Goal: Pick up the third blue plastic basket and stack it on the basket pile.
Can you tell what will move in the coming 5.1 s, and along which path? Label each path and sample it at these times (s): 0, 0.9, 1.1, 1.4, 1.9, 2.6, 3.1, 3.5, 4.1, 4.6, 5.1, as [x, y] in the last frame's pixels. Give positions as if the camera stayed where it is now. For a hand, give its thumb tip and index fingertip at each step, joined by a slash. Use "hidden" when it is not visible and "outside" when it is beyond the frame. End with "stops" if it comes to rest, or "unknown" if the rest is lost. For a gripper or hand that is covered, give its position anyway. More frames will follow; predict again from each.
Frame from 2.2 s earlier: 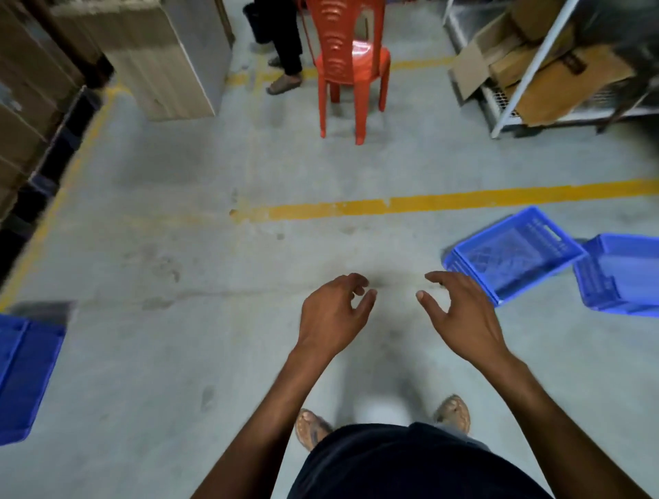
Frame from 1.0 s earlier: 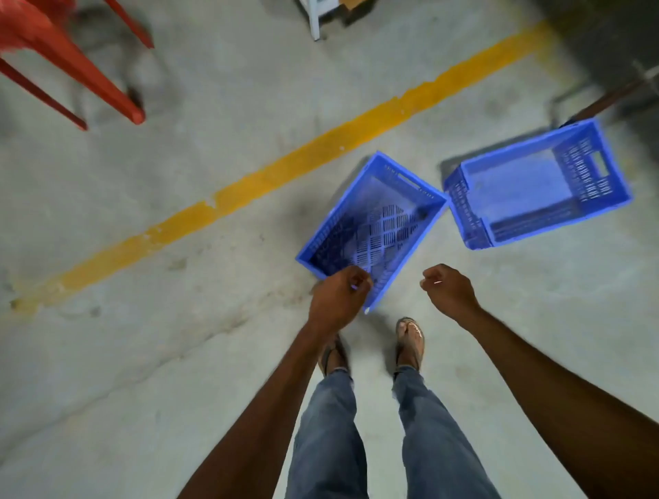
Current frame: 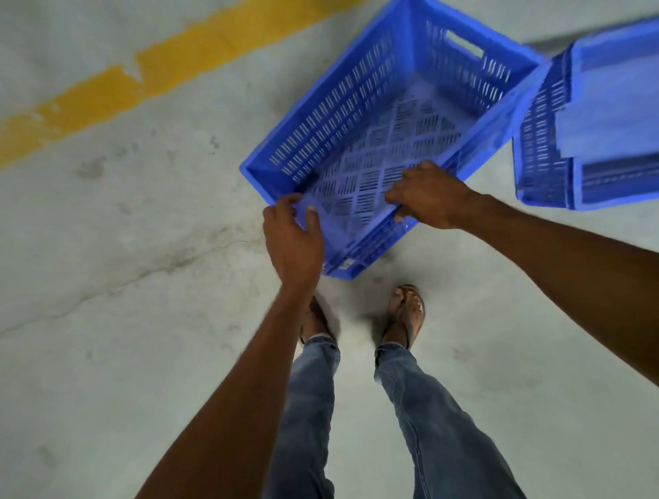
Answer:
blue plastic basket with slotted bottom: [391, 139] [320, 157] [251, 154] [237, 140] [255, 165] [182, 53] outside outside outside outside outside
left hand: [310, 210]/[301, 200] [218, 57]/[188, 97] [266, 86]/[222, 91] [61, 83]/[156, 127] [248, 76]/[215, 131] unknown
right hand: [397, 214]/[401, 206] [430, 274]/[394, 256] [386, 332]/[333, 285] [302, 299]/[292, 250] [250, 474]/[264, 352] outside unknown

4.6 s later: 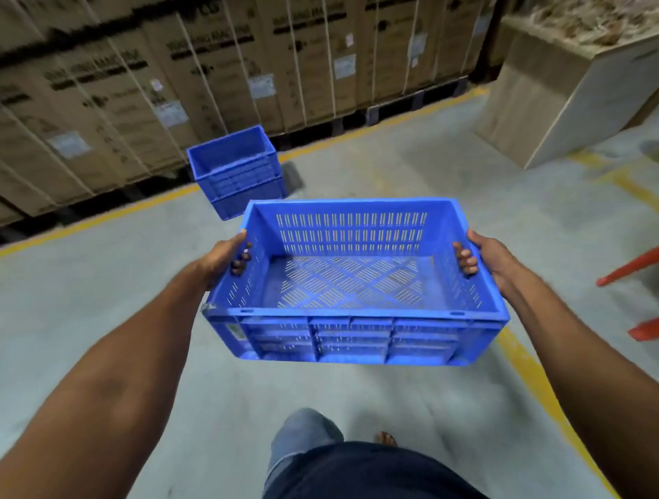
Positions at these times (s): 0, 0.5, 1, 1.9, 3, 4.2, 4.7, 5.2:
blue plastic basket with slotted bottom: [355, 282] [284, 220] [259, 177] [225, 133] [227, 136] [224, 133] stops
left hand: [246, 235]/[250, 249] [187, 195]/[183, 202] [165, 158]/[162, 154] [163, 122]/[161, 127] [178, 132]/[171, 134] [213, 145]/[211, 144] [206, 139]/[204, 136] [203, 113]/[201, 112]
right hand: [464, 232]/[457, 247] [336, 170]/[339, 173] [302, 128]/[301, 128] [252, 95]/[260, 100] [250, 108]/[260, 109] [242, 137]/[242, 135] [239, 129]/[239, 124] [234, 105]/[238, 105]

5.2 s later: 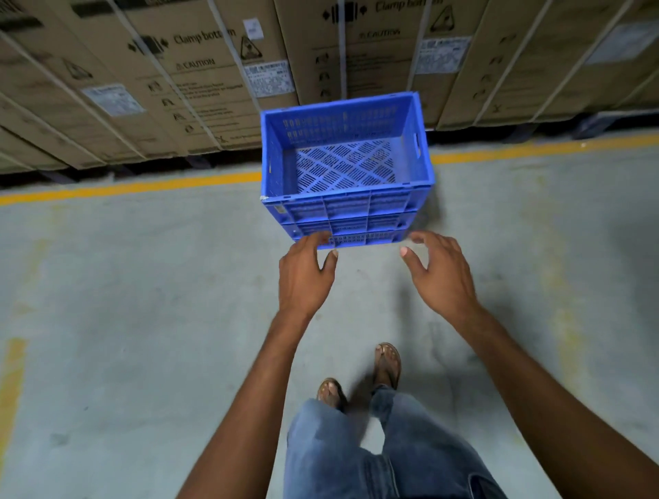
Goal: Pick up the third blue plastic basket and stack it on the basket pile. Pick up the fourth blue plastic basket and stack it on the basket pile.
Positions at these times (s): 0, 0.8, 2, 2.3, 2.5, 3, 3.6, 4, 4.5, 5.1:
left hand: [333, 252]/[328, 236] outside unknown
right hand: [406, 249]/[413, 239] outside unknown

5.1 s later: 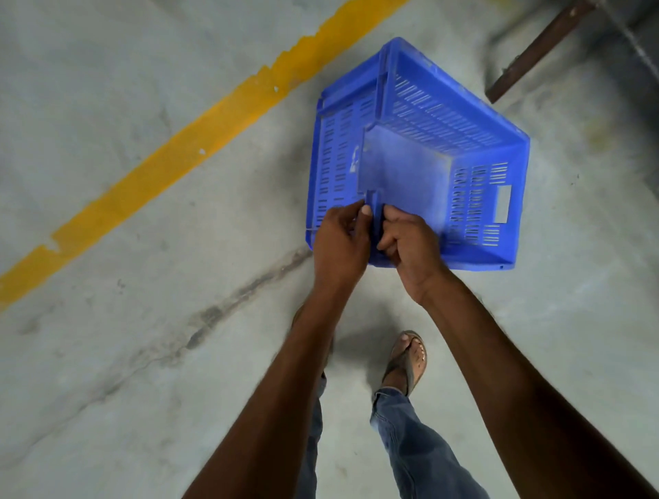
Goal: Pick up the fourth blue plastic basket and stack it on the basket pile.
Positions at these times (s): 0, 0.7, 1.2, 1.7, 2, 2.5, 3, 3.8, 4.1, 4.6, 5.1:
blue plastic basket with solid bottom and broken handle: [414, 165] [417, 166] [414, 170] [404, 172] [407, 170] [358, 189] [350, 200] [314, 228] [309, 223] [200, 366] outside
left hand: [363, 205]/[368, 224] [378, 176]/[352, 176] [354, 138]/[354, 180] [325, 187]/[318, 176] [340, 186]/[341, 169] [265, 196]/[265, 188] [251, 212]/[248, 205] [137, 288]/[137, 283] [15, 367]/[3, 368] unknown
right hand: [379, 246]/[378, 236] [363, 230]/[365, 229] [343, 243]/[339, 212] [377, 244]/[363, 228] [393, 241]/[388, 225] [461, 240]/[469, 232] [444, 240]/[440, 240] [518, 226]/[517, 227] outside unknown

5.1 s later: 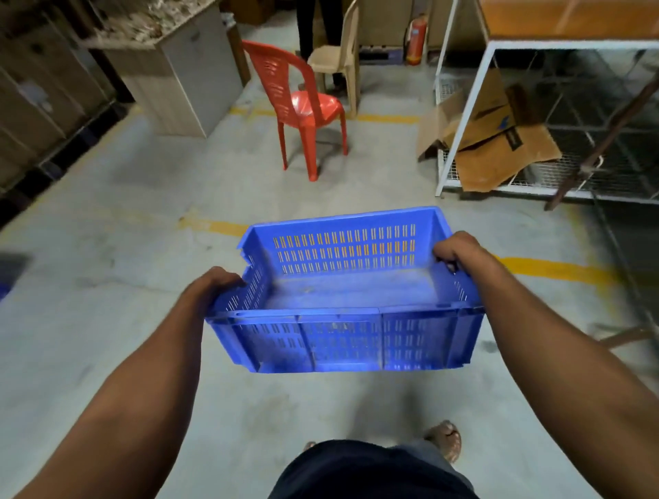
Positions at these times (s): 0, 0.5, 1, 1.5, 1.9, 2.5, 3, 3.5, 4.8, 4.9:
blue plastic basket with solid bottom and broken handle: [348, 291] [217, 310] [123, 307] [44, 316] outside outside outside outside outside outside
left hand: [242, 290]/[235, 292] [91, 357]/[77, 361] outside outside outside outside outside outside outside outside
right hand: [442, 259]/[445, 265] [297, 246]/[303, 239] [185, 229]/[185, 227] [92, 233]/[100, 231] [15, 221]/[24, 220] outside outside outside outside outside

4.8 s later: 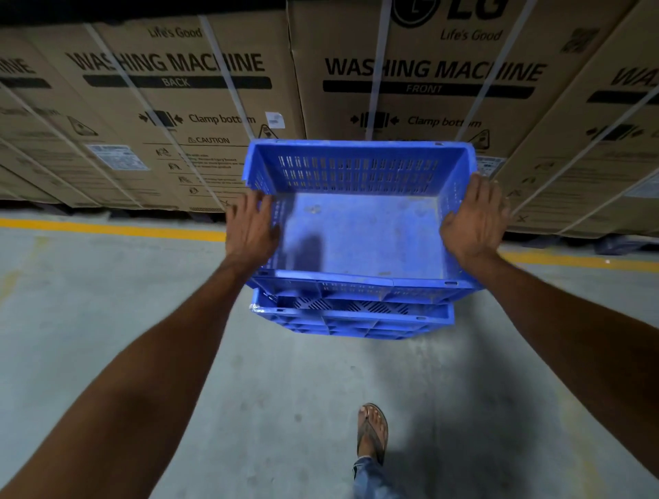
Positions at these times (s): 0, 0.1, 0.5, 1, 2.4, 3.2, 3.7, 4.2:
blue plastic basket with solid bottom and broken handle: [359, 221] [358, 223] [356, 234] [349, 262] [357, 281] [354, 266] [352, 266] [368, 247]
left hand: [276, 229]/[267, 207] [298, 240]/[289, 228] [309, 286]/[303, 272] [296, 300]/[295, 289] [292, 315]/[291, 281] [312, 311]/[310, 326] [272, 288]/[261, 278] [268, 262]/[244, 233]
right hand: [451, 217]/[479, 183] [426, 227]/[444, 199] [377, 297]/[379, 275] [384, 310]/[388, 305] [353, 346]/[362, 322] [363, 327]/[356, 324] [327, 306]/[344, 290] [321, 285]/[326, 246]

